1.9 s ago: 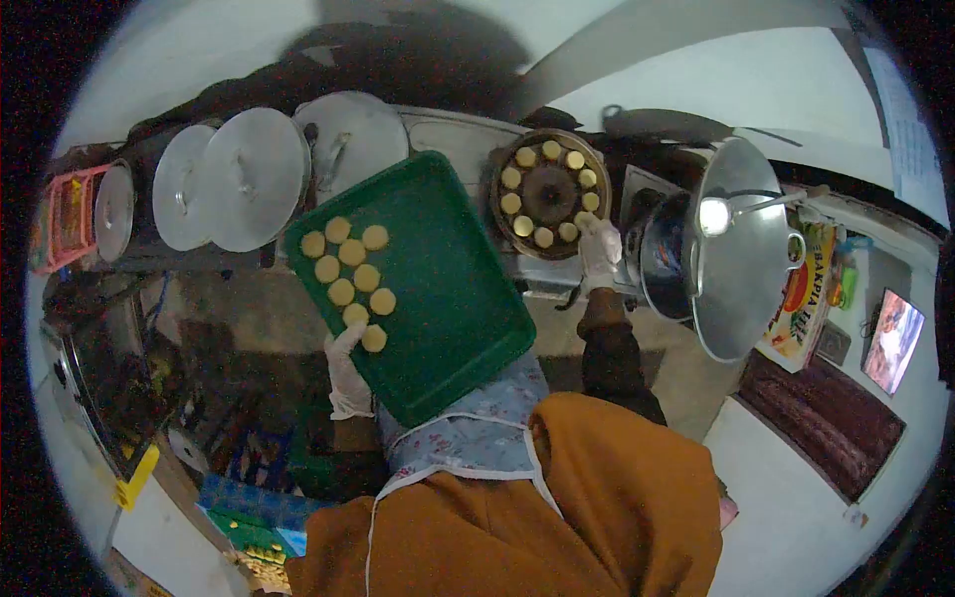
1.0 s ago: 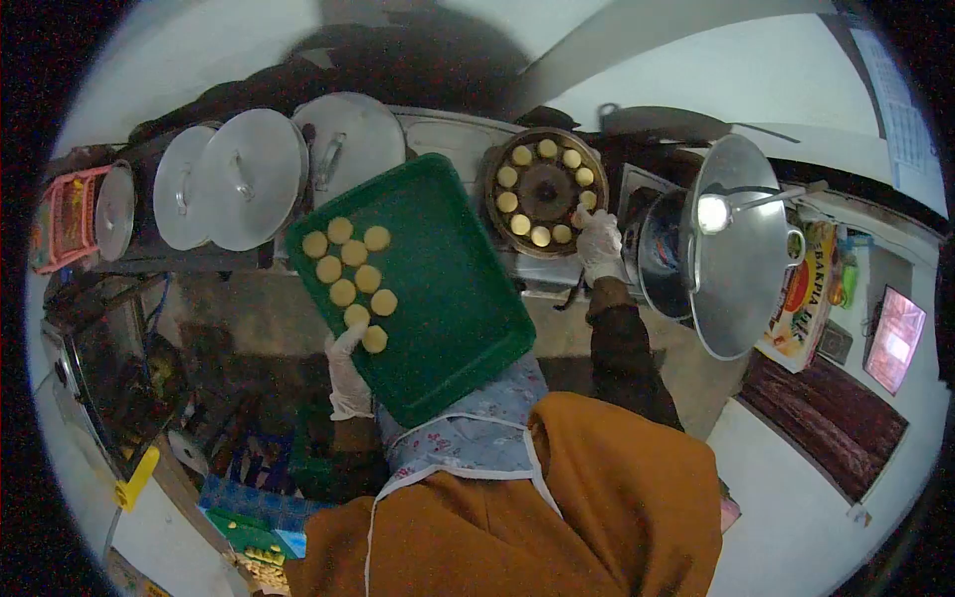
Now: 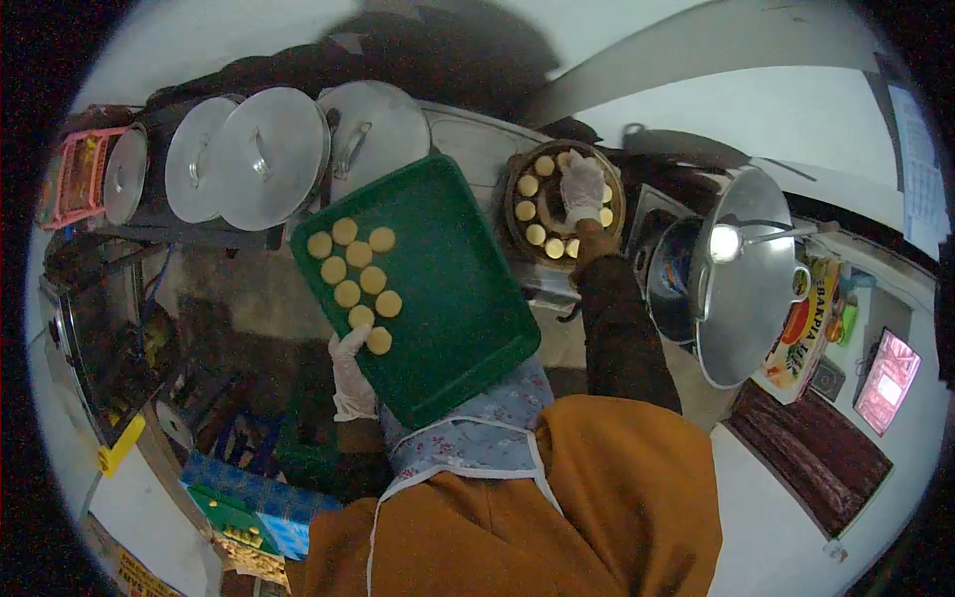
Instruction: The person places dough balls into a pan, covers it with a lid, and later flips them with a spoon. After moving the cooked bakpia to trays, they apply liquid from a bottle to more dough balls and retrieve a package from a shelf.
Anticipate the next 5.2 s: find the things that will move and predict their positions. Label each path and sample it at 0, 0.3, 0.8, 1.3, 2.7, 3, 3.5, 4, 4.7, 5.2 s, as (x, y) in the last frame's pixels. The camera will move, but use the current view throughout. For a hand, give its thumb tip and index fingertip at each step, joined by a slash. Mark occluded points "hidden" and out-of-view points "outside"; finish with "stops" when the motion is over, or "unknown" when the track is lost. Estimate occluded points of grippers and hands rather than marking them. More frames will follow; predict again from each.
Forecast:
right hand: (562, 161)/(571, 155) (590, 167)/(595, 164) (587, 172)/(594, 172) (580, 170)/(586, 169) (606, 202)/(611, 199) (600, 189)/(606, 189) (612, 207)/(615, 201) (603, 215)/(609, 215) (595, 233)/(601, 228) (571, 243)/(576, 228)

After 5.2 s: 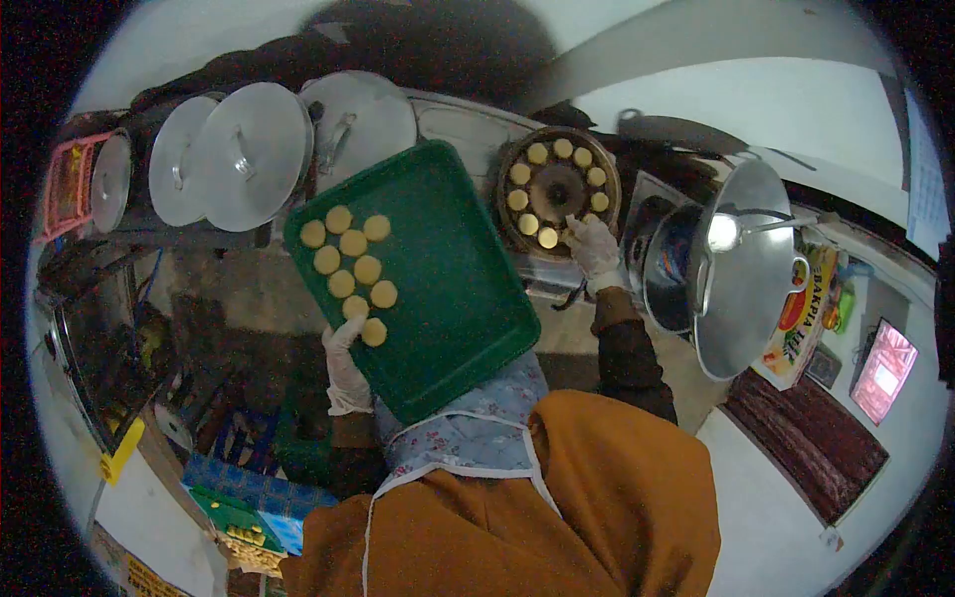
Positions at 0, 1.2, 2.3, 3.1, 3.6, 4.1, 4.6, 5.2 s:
green plastic tray: (415, 279) (412, 279) (409, 284) (433, 286) (438, 296) (448, 298) (454, 299) (463, 290)
round yellow dough piece: (378, 227) (374, 227) (382, 218) (545, 198) (546, 203) stops
round yellow dough piece: (339, 219) (334, 219) (338, 207) (367, 207) (371, 220) (395, 213) (402, 208) (425, 200)
round yellow dough piece: (352, 242) (349, 243) (350, 236) (380, 240) (383, 252) (404, 247) (410, 243) (425, 233)
round yellow dough piece: (367, 269) (364, 270) (368, 262) (388, 264) (392, 275) (411, 270) (418, 266) (427, 259)
round yellow dough piece: (384, 294) (381, 295) (382, 290) (399, 293) (406, 302) (423, 300) (429, 296) (438, 289)
left hand: (353, 322)/(356, 307) (352, 325)/(348, 308) (354, 321)/(361, 302) (368, 326)/(370, 306) (376, 329)/(381, 310) (397, 325)/(402, 301) (405, 317)/(408, 304) (409, 310)/(414, 289)
right hand: (566, 232)/(571, 217) (539, 203)/(542, 201) (443, 207)/(431, 197) (544, 196)/(549, 185) (542, 199)/(552, 188) (447, 206)/(448, 196) (393, 204)/(407, 194) (430, 190)/(428, 179)

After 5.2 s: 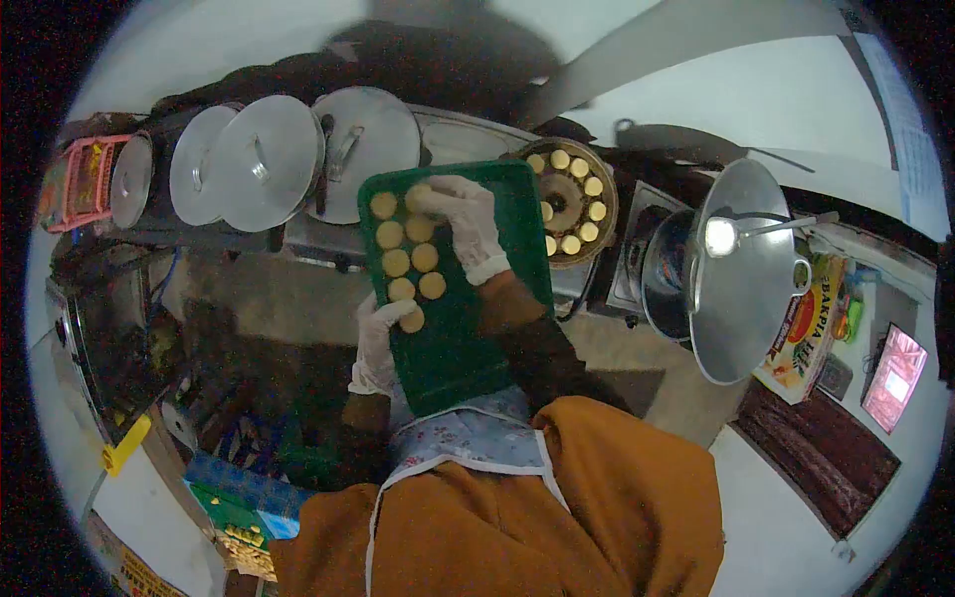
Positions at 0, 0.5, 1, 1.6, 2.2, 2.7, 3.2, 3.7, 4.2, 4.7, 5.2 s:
round yellow dough piece: (419, 199) (469, 191) (557, 186) (547, 185) stops
round yellow dough piece: (419, 228) (413, 228) (398, 233) (390, 235) (409, 233) (566, 183) (572, 188) stops
round yellow dough piece: (424, 257) (421, 256) (408, 261) (400, 261) (416, 258) (409, 257) (411, 260) (420, 257) (419, 264) (571, 214) (574, 210)
round yellow dough piece: (433, 285) (429, 284) (419, 288) (411, 288) (425, 285) (420, 284) (421, 287) (428, 285) (430, 291) (410, 290) (420, 286)
left hand: (405, 303)/(411, 285) (404, 307)/(408, 284) (391, 315)/(393, 295) (388, 315)/(391, 294) (400, 309)/(406, 293) (396, 310)/(399, 288) (395, 311)/(399, 292) (403, 305)/(410, 294) (406, 313)/(410, 299) (380, 327)/(384, 311) (395, 312)/(399, 294)
right hand: (426, 192)/(425, 183) (478, 195)/(468, 177) (558, 181)/(560, 174) (564, 179)/(566, 173) (408, 234)/(419, 218) (565, 183)/(566, 175) (570, 187)/(577, 185) (440, 252)/(431, 227) (420, 268)/(423, 247) (571, 211)/(577, 208) (479, 236)/(471, 217)

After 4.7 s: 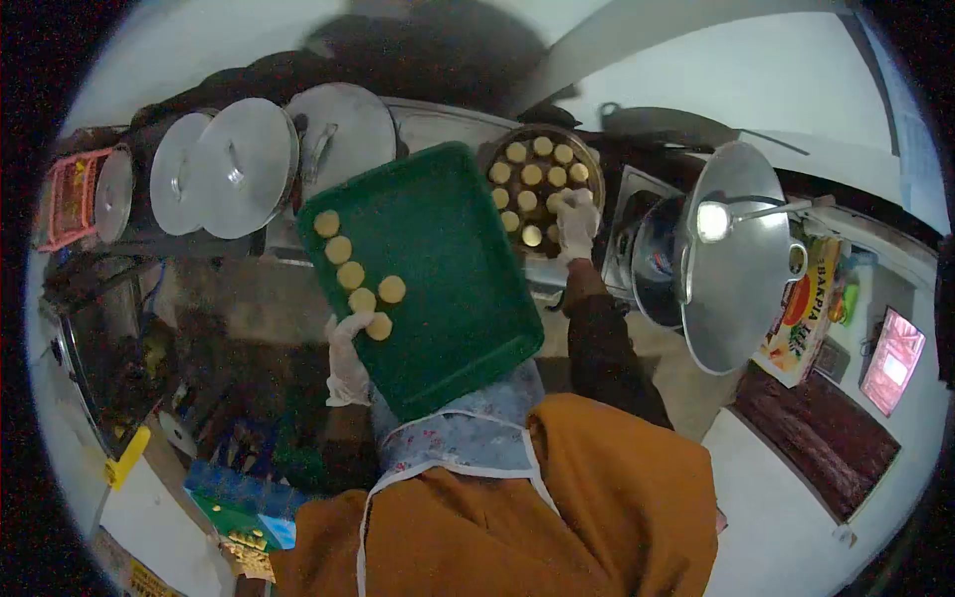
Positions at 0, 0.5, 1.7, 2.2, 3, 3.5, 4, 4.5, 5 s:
green plastic tray: (424, 278) (421, 282) (413, 278) (413, 279) (409, 279) (393, 279) (239, 377) (177, 402) (152, 375)
round aluminium lid: (243, 169) (243, 169) (243, 169) (243, 169) (243, 169) (243, 169) (243, 169) (237, 169) (462, 184)
round yellow dough piece: (391, 290) (399, 286) (535, 211) (537, 214) (540, 211) (540, 211) (540, 211) (540, 211) hidden
left hand: (362, 330)/(365, 314) (374, 316)/(378, 296) (353, 320)/(357, 306) (356, 323)/(357, 309) (355, 324)/(356, 307) (333, 340)/(335, 322) (241, 442)/(239, 416) (206, 450)/(192, 442) (164, 415)/(167, 399)
right hand: (557, 200)/(563, 196) (458, 231)/(449, 212) (541, 209)/(541, 201) (542, 212)/(547, 198) (541, 211)/(546, 201) (572, 205)/(575, 204) (430, 156)/(434, 146) (250, 200)/(254, 188) (462, 182)/(477, 191)

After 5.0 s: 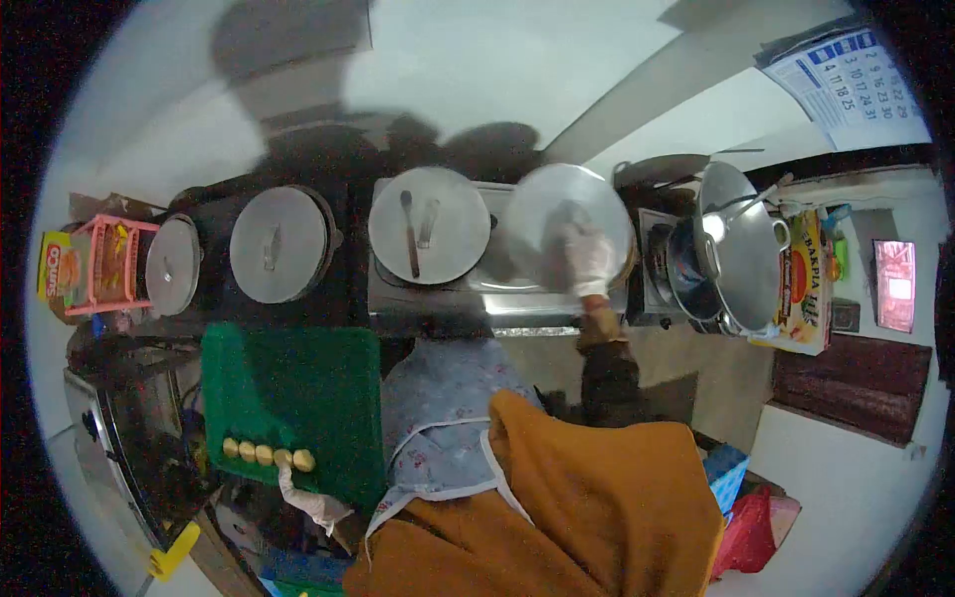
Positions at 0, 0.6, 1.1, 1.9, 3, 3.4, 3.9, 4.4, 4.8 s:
green plastic tray: (295, 409) (323, 388) (314, 435) outside outside stops
round aluminium lid: (567, 228) (593, 237) hidden hidden (592, 230) stops
large round aluminium lid: (428, 225) (428, 225) (428, 225) (428, 225) (428, 225) (414, 210) (356, 194) (238, 334) (373, 228)
spoon with brown handle: (410, 234) (410, 234) (410, 234) hidden (390, 207) (479, 221) (514, 277) (440, 211) (501, 229)
left hand: (285, 468)/(285, 453) (307, 448)/(310, 432) (326, 515)/(316, 494) outside (315, 336)/(323, 330) (402, 215)/(397, 221) (349, 180)/(347, 173) (225, 327)/(221, 325) (362, 211)/(360, 211)
right hand: (567, 227)/(574, 234) (593, 236)/(603, 239) (509, 159)/(509, 159) (308, 372)/(319, 369) (383, 247)/(395, 234) (463, 235)/(463, 243) (502, 292)/(508, 294) (450, 213)/(450, 218) (499, 238)/(491, 247)

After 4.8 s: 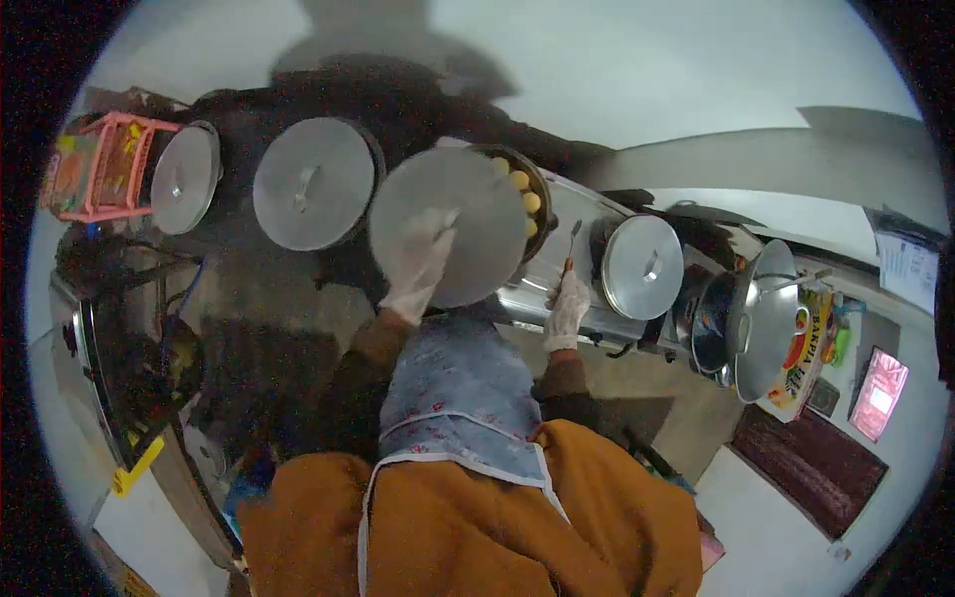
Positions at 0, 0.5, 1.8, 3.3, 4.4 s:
large round aluminium lid: (448, 227) (479, 209) (478, 241) hidden hidden
spoon with brown handle: (570, 255) (580, 290) hidden hidden hidden
left hand: (453, 227)/(448, 222) (487, 220)/(479, 203) (395, 499)/(396, 495) (461, 576)/(465, 570) (425, 596)/(427, 589)
right hand: (570, 270)/(559, 275) (583, 302)/(572, 306) (315, 186)/(319, 177) (392, 587)/(393, 587) (304, 593)/(308, 589)

